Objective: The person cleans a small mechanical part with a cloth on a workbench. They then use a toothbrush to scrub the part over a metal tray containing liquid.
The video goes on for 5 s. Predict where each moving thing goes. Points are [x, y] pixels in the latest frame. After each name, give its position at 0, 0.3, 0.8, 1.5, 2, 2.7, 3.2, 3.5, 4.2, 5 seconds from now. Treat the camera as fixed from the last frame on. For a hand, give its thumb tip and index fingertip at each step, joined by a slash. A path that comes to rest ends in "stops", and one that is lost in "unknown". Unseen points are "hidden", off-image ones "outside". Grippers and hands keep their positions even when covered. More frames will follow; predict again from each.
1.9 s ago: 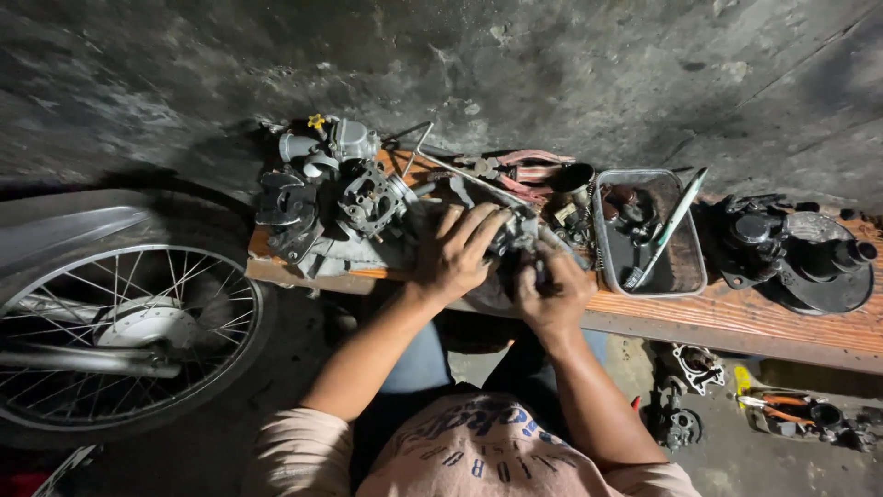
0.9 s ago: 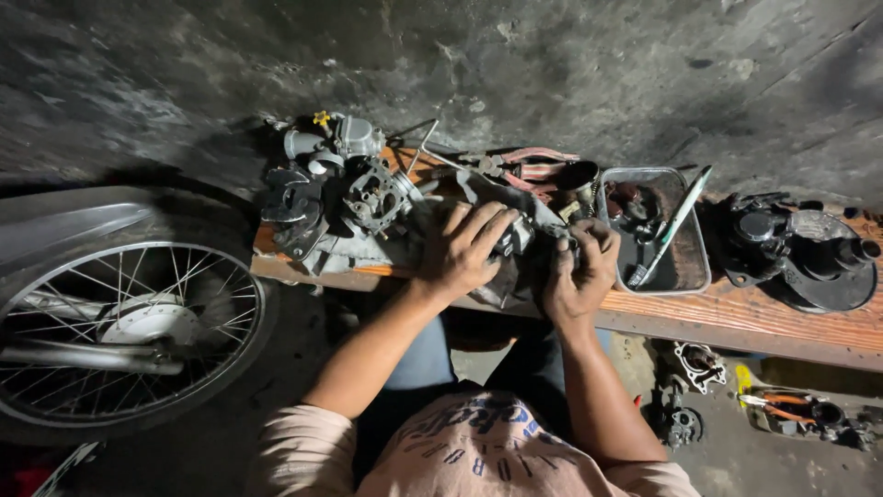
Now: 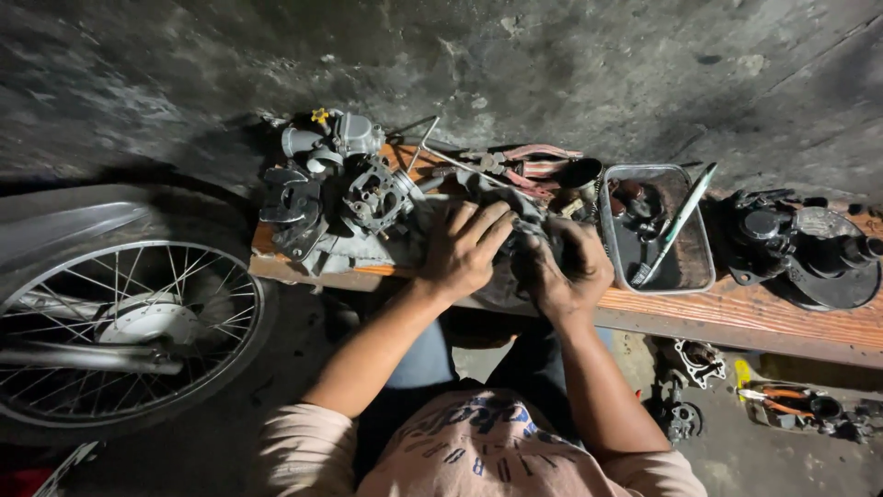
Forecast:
grey cleaning cloth: [513, 246] [512, 245] [514, 251] [514, 263] [511, 261] [516, 265] [521, 262] [522, 265] [529, 252] [509, 224]
silver carburetor float bowl: [515, 232] [515, 228] [522, 231] [521, 237] [521, 237] [522, 229] [525, 230] [525, 230] [515, 231] [453, 219]
left hand: [487, 232]/[517, 214] [487, 231]/[516, 213] [495, 232]/[523, 215] [502, 249]/[522, 208] [504, 245]/[513, 226] [505, 240]/[529, 208] [521, 253]/[525, 208] [528, 251]/[518, 215] [514, 254]/[513, 224] [467, 230]/[440, 211]
right hand: [534, 236]/[548, 226] [525, 224]/[538, 221] [541, 228]/[552, 212] [548, 241]/[563, 222] [549, 239]/[560, 226] [549, 251]/[544, 219] [558, 245]/[557, 217] [556, 246]/[554, 220] [564, 243]/[577, 212] [529, 252]/[542, 213]

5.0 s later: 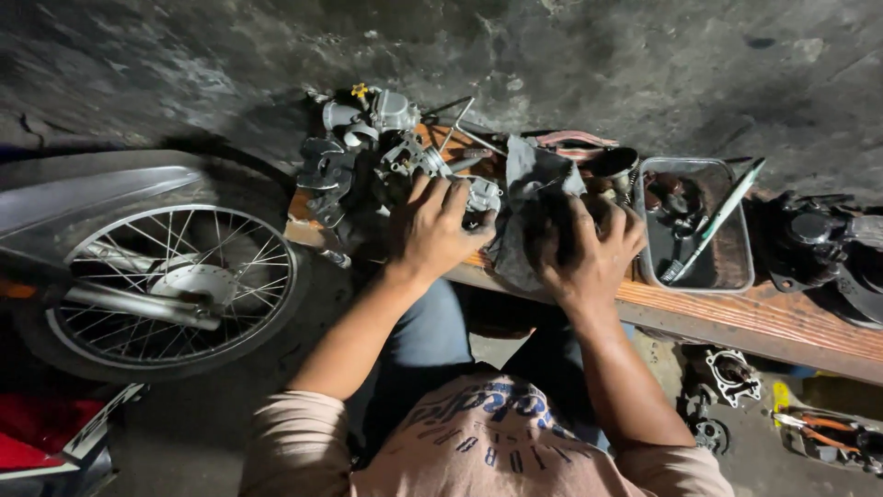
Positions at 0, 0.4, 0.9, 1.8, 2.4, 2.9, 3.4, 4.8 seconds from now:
grey cleaning cloth: [534, 207] [535, 178] [556, 187] [546, 240] [573, 238] [560, 241] [555, 236] [542, 206]
left hand: [491, 208]/[466, 187] [479, 208]/[450, 190] [527, 218]/[532, 195] [587, 218]/[585, 209] [592, 229]/[592, 204] [566, 228]/[589, 213] [588, 233]/[570, 229] [621, 222]/[610, 214]
right hand: [553, 236]/[569, 198] [497, 235]/[499, 208] [519, 250]/[528, 222] [539, 271]/[547, 251] [587, 286]/[591, 267] [562, 289]/[569, 265] [546, 287]/[551, 263] [544, 279]/[550, 263]

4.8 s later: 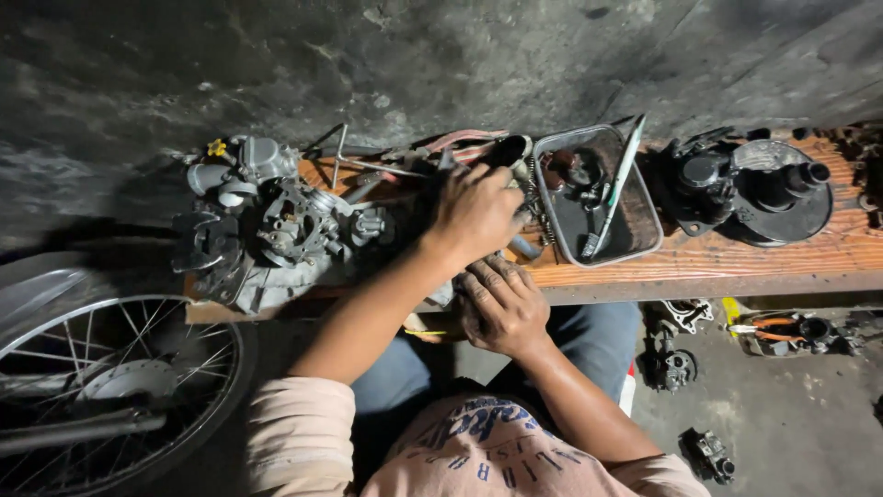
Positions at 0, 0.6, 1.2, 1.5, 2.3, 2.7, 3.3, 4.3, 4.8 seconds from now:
green and white toothbrush: [618, 184] [618, 184] [618, 184] [609, 182] [616, 207] [662, 209] [648, 186] [634, 195] [657, 194]
small metal carburetor cap: [582, 173] hidden hidden hidden [601, 163] [600, 161] [605, 178] [595, 185] [588, 184]
left hand: [525, 214]/[513, 208] [592, 187]/[592, 186] [578, 182]/[582, 190] [578, 198]/[582, 179] [598, 174]/[606, 151] [594, 172]/[619, 135] [604, 197]/[631, 161] [588, 199]/[619, 173] [581, 197]/[606, 169]
right hand: [461, 297]/[463, 279] [472, 294]/[471, 277] [643, 182]/[630, 163] [628, 214]/[621, 177] [623, 209]/[632, 198] [698, 208]/[679, 189] [663, 187]/[665, 171] [641, 199]/[651, 182] [672, 192]/[677, 185]

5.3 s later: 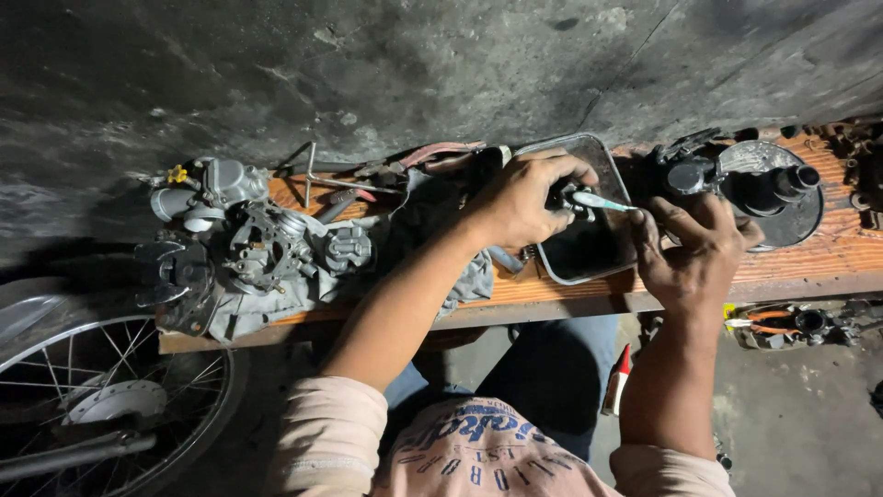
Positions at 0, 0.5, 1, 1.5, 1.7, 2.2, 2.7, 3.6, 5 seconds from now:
green and white toothbrush: [632, 208] [625, 210] [652, 213] [631, 215] [636, 226] [638, 218] [638, 215] [641, 221] [620, 187]
small metal carburetor cap: [571, 200] [575, 201] [575, 200] [578, 199] [586, 200] [589, 201] [584, 197] [571, 178] [564, 161]
left hand: [564, 215]/[590, 185] [572, 220]/[598, 192] [563, 214]/[595, 187] [566, 208]/[600, 189] [564, 209]/[608, 187] [586, 209]/[616, 181] [573, 206]/[605, 176] [559, 185]/[590, 156] [558, 171]/[586, 133]
right hand: [638, 213]/[647, 199] [635, 219]/[644, 198] [664, 222]/[673, 207] [636, 218]/[641, 210] [643, 230]/[648, 218] [647, 223]/[654, 210] [646, 218]/[651, 211] [644, 228]/[657, 213] [632, 186]/[641, 174]

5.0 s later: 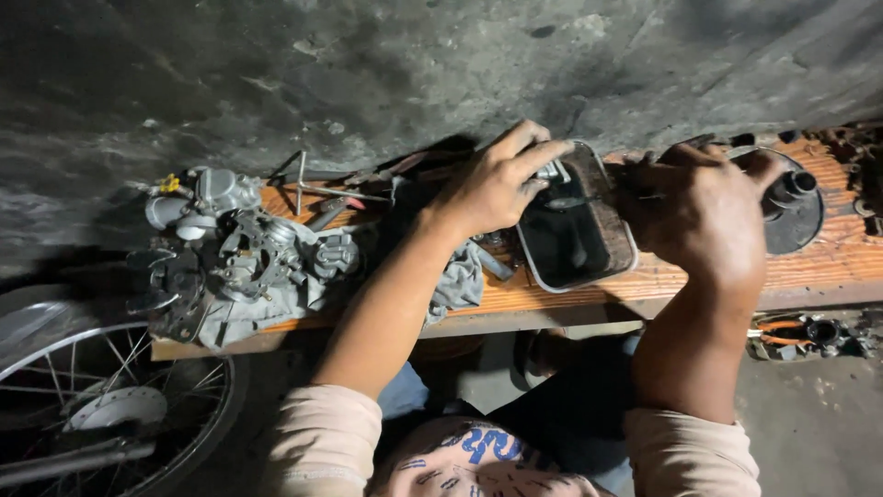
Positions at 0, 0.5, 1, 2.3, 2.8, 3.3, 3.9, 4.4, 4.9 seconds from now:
green and white toothbrush: [607, 199] [616, 212] [622, 180] [604, 187] [636, 182] [625, 184] [620, 182] [631, 182] [632, 177]
left hand: [546, 182]/[571, 144] [546, 186]/[559, 141] [559, 205]/[567, 158] [574, 213]/[561, 158] [579, 207]/[561, 154] [578, 212]/[567, 162] [578, 209]/[577, 154] [574, 207]/[570, 156] [571, 195]/[563, 148]
right hand: [618, 197]/[628, 185] [626, 218]/[639, 195] [635, 179]/[643, 163] [617, 185]/[610, 175] [652, 182]/[650, 184] [639, 183]/[658, 210] [632, 181]/[629, 175] [647, 182]/[648, 179] [646, 177]/[645, 169]

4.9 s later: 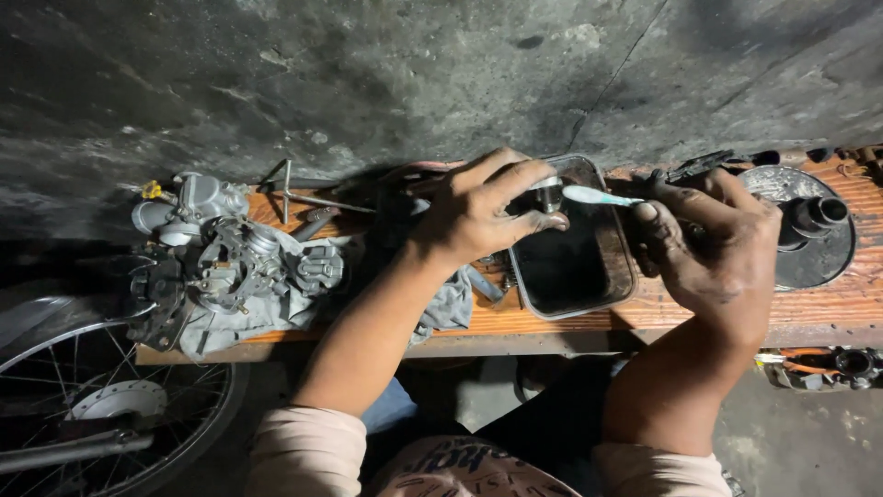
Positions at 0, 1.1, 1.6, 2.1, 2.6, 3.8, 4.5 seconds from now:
green and white toothbrush: [631, 202] [643, 203] [645, 215] [637, 220] [626, 205] [666, 193] [633, 203]
small metal carburetor cap: [545, 193] [545, 196] [546, 190] [552, 192] [554, 190] [559, 179] [558, 180]
left hand: [560, 221]/[552, 169] [564, 228]/[554, 175] [565, 220]/[545, 169] [563, 219]/[555, 173] [565, 218]/[567, 167] [549, 199]/[564, 142] [563, 211]/[570, 150]
right hand: [645, 204]/[646, 193] [657, 209]/[655, 193] [664, 218]/[665, 228] [658, 224]/[660, 231] [636, 214]/[635, 190] [680, 194]/[680, 187] [646, 209]/[645, 197]

